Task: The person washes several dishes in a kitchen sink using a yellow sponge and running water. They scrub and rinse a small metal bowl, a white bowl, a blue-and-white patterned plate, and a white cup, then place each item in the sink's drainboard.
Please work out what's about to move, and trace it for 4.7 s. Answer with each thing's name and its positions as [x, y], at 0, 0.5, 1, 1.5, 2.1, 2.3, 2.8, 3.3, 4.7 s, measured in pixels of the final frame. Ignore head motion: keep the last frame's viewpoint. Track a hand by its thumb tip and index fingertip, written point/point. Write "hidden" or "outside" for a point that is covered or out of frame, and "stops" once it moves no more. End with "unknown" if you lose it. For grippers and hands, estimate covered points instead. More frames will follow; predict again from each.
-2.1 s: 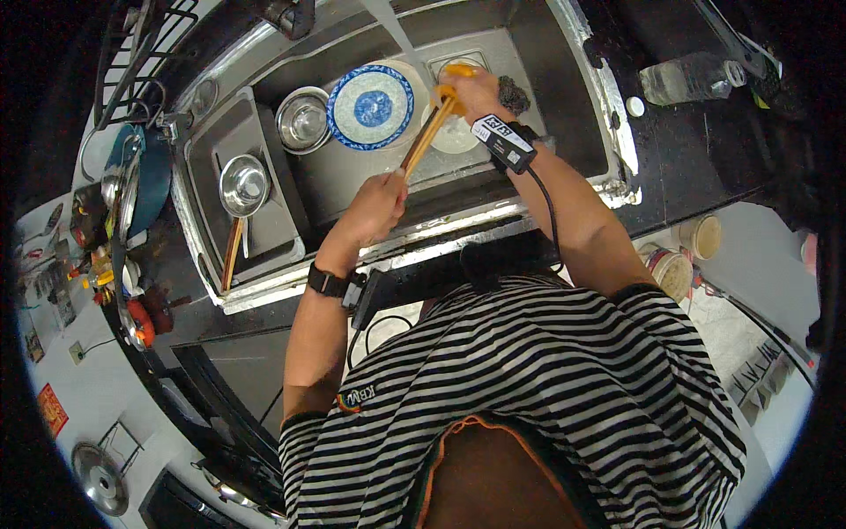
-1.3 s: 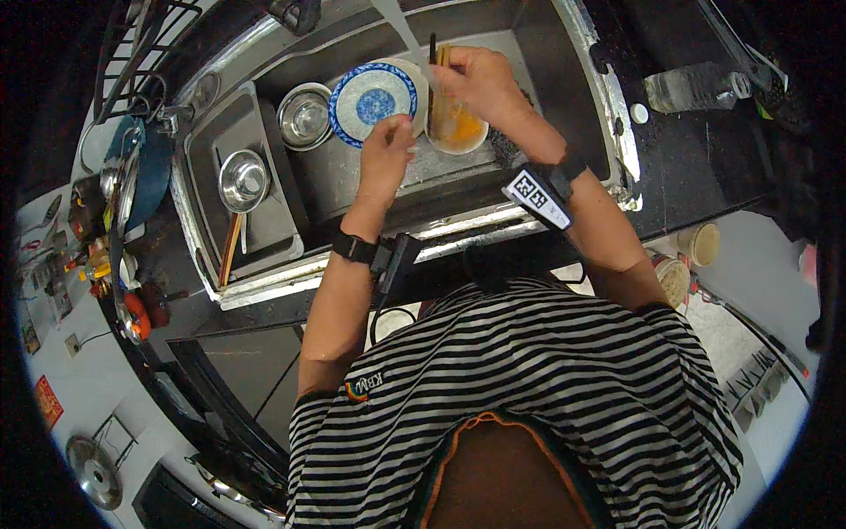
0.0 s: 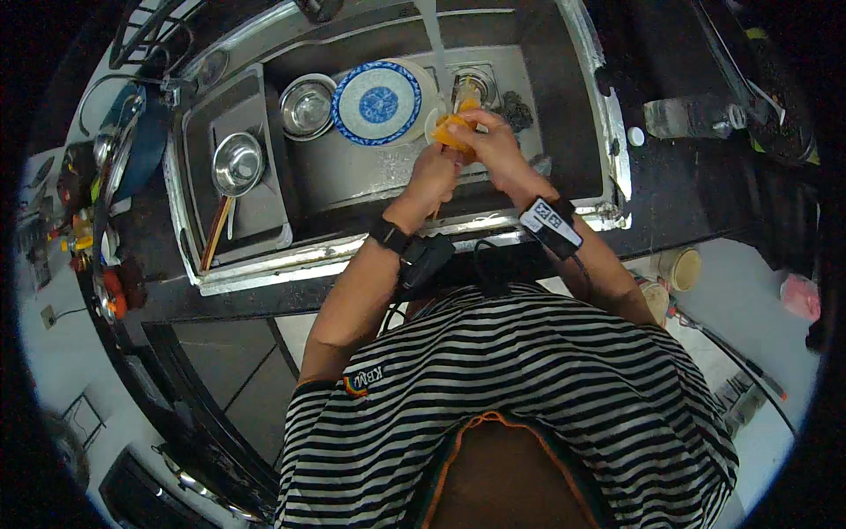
bunch of wooden chopsticks: [449, 156] [438, 167] [431, 152] [435, 109] hidden hidden hidden [485, 143] [224, 208]
yellow sponge cloth: [453, 130] [445, 108] [442, 136] [442, 136] [442, 136] [442, 136] [442, 136] hidden [430, 126]
left hand: [456, 148]/[458, 157] [440, 179]/[438, 197] [434, 162]/[440, 179] [433, 69]/[449, 53] [444, 60]/[490, 70] [438, 51]/[482, 59] [438, 55]/[487, 65] [405, 78]/[458, 63] [195, 216]/[201, 208]
right hand: [452, 129]/[454, 123] [465, 86]/[470, 79] [449, 76]/[430, 89] [427, 77]/[412, 68] [460, 44]/[435, 43] [463, 42]/[432, 41] [463, 46]/[439, 44] [442, 55]/[442, 80] [429, 179]/[412, 158]

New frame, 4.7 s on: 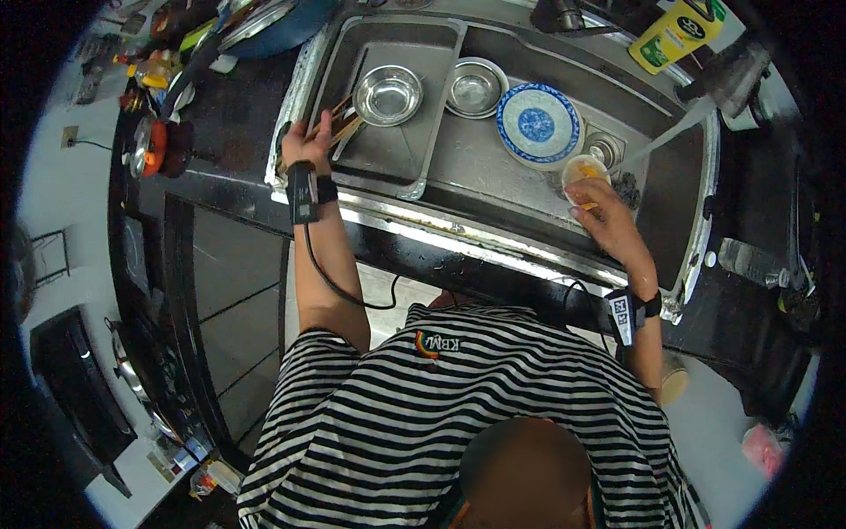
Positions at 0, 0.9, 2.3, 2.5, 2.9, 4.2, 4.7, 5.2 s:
yellow sponge cloth: [588, 172] [594, 188] hidden hidden hidden [610, 175] [569, 160] [613, 189]
small metal bowl: [389, 95] [392, 104] [597, 172] [593, 161] [609, 181] [387, 129] [404, 136] [399, 140]
small white bowl: [586, 179] [589, 182] hidden hidden hidden [587, 185] [587, 185] [574, 196]
left hand: [302, 118]/[308, 114] [369, 111]/[367, 102] [588, 161]/[588, 160] [579, 155]/[582, 156] [602, 193]/[608, 184] [354, 135]/[358, 135] [413, 123]/[403, 103] [562, 196]/[549, 198]
right hand: [576, 214]/[571, 190] [620, 200]/[618, 184] [611, 150]/[616, 142] [612, 150]/[613, 153] [635, 175]/[618, 172] [626, 172]/[624, 173] [576, 183]/[582, 170] [635, 192]/[633, 187]

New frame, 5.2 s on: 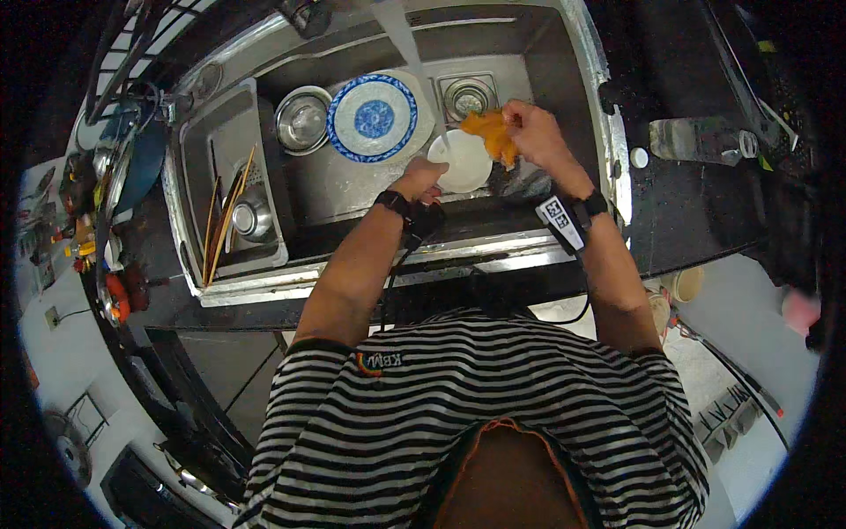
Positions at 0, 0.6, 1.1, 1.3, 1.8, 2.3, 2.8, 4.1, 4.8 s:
yellow sponge cloth: [492, 134] [455, 159] [457, 122] [456, 122] [451, 124] [443, 119] [425, 120] [489, 160] [491, 142]
small white bowl: [459, 161] [455, 176] [452, 104] [444, 135] [444, 96] [421, 143] [414, 164] [428, 109] [419, 121]
left hand: [447, 167]/[441, 173] [444, 172]/[444, 138] [427, 118]/[408, 81] [428, 139]/[416, 103] [434, 102]/[398, 64] [422, 121]/[400, 87] [421, 133]/[416, 98] [398, 97]/[396, 86] [398, 103]/[389, 98]
right hand: [511, 128]/[508, 122] [454, 136]/[451, 119] [460, 111]/[454, 107] [466, 111]/[474, 96] [449, 104]/[450, 100] [441, 101]/[464, 82] [431, 116]/[443, 93] [424, 166]/[404, 139] [445, 167]/[440, 158]

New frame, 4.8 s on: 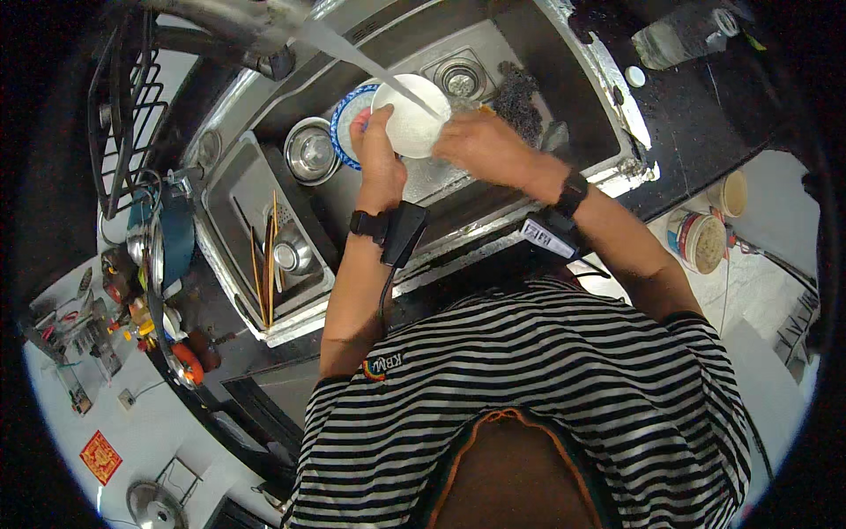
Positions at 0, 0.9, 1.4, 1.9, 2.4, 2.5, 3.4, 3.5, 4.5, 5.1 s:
yellow sponge cloth: [485, 111] [420, 109] [481, 124] [448, 104] [473, 125] [460, 138] [447, 145] [432, 135] [467, 164] [467, 164]
small white bowl: [411, 115] [426, 131] [409, 125] [426, 124] [417, 121] [412, 123] [411, 107] [435, 94] [449, 125] [448, 85]
left hand: [386, 107]/[377, 105] [404, 110]/[405, 111] [384, 128]/[383, 121] [436, 139]/[440, 131] [423, 133]/[433, 155] [419, 132]/[429, 148] [418, 128]/[429, 130] [440, 121]/[448, 123] [406, 108]/[406, 122] [429, 107]/[408, 88]
right hand: [453, 150]/[444, 143] [424, 141]/[414, 111] [483, 134]/[466, 108] [439, 77]/[444, 63] [460, 105]/[458, 90] [450, 112]/[450, 93] [459, 139]/[451, 125] [443, 132]/[440, 119] [465, 122]/[459, 126] [459, 112]/[452, 97]

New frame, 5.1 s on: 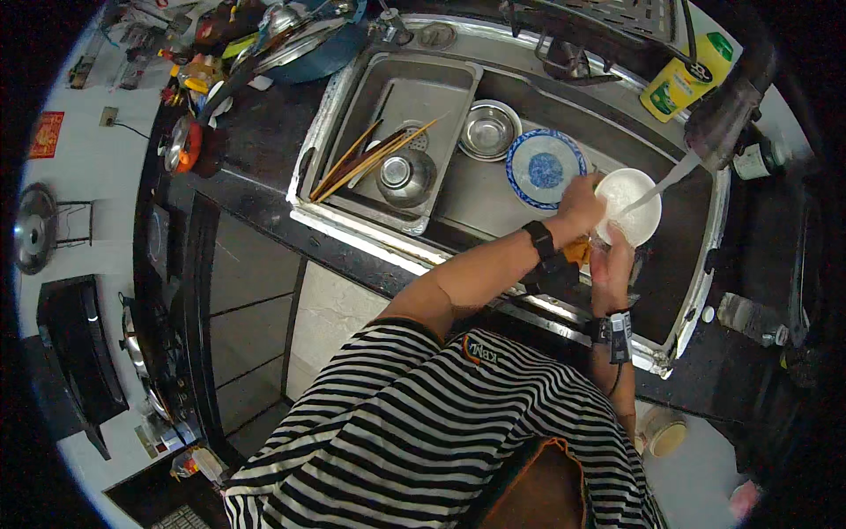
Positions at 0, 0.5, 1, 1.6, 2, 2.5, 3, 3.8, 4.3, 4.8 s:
yellow sponge cloth: [576, 250] [576, 250] [576, 250] [576, 250] [576, 250] [576, 250] [576, 250] [592, 215] [586, 189] [584, 175]
small white bowl: [625, 208] [498, 122] [406, 155] stops
blue-and-white patterned dish: [546, 168] [546, 168] [546, 168] [550, 168] [612, 209] [603, 234] [572, 203] [603, 228] stops
left hand: [599, 204]/[599, 178] [474, 134]/[491, 100] [413, 180]/[411, 139] [490, 172]/[483, 141] [588, 203]/[582, 181] [599, 202]/[583, 185] [537, 176]/[546, 177] [574, 240]/[584, 217] [580, 241]/[584, 219] [577, 233]/[580, 208]
right hand: [610, 227]/[611, 212] [587, 235]/[586, 234] [563, 212]/[559, 200] [545, 198]/[547, 195] [616, 214]/[608, 208] [620, 244]/[613, 235] [607, 217]/[590, 223] [585, 235]/[604, 223] [583, 198]/[597, 184] [580, 192]/[597, 177]

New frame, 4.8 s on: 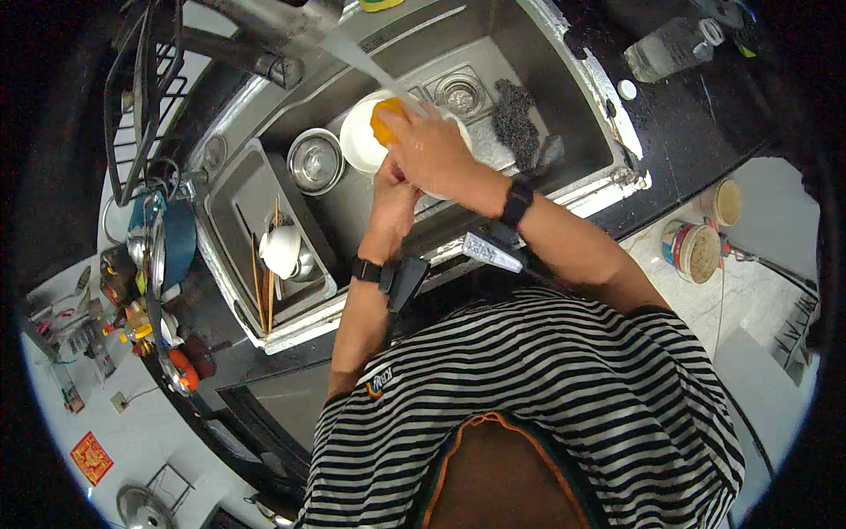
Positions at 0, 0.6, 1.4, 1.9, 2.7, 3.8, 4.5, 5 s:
yellow sponge cloth: [389, 120] [415, 138] [417, 156] [432, 134] [384, 146] [482, 124] [414, 173] [390, 125]
blue-and-white patterned dish: [436, 147] [412, 154] [396, 154] [400, 148] [430, 139] [430, 156] [425, 143] [435, 170]
left hand: [430, 167]/[418, 143] [424, 189]/[409, 148] [393, 164]/[384, 150] [382, 159]/[381, 142] [411, 166]/[408, 149] [386, 171]/[395, 157] [388, 155]/[396, 149] [399, 156]/[399, 132]
right hand: [396, 137]/[396, 110] [389, 104]/[390, 92] [421, 145]/[425, 123] [445, 126]/[431, 107] [402, 158]/[389, 145] [462, 110]/[450, 112] [425, 171]/[415, 148] [410, 138]/[386, 104]

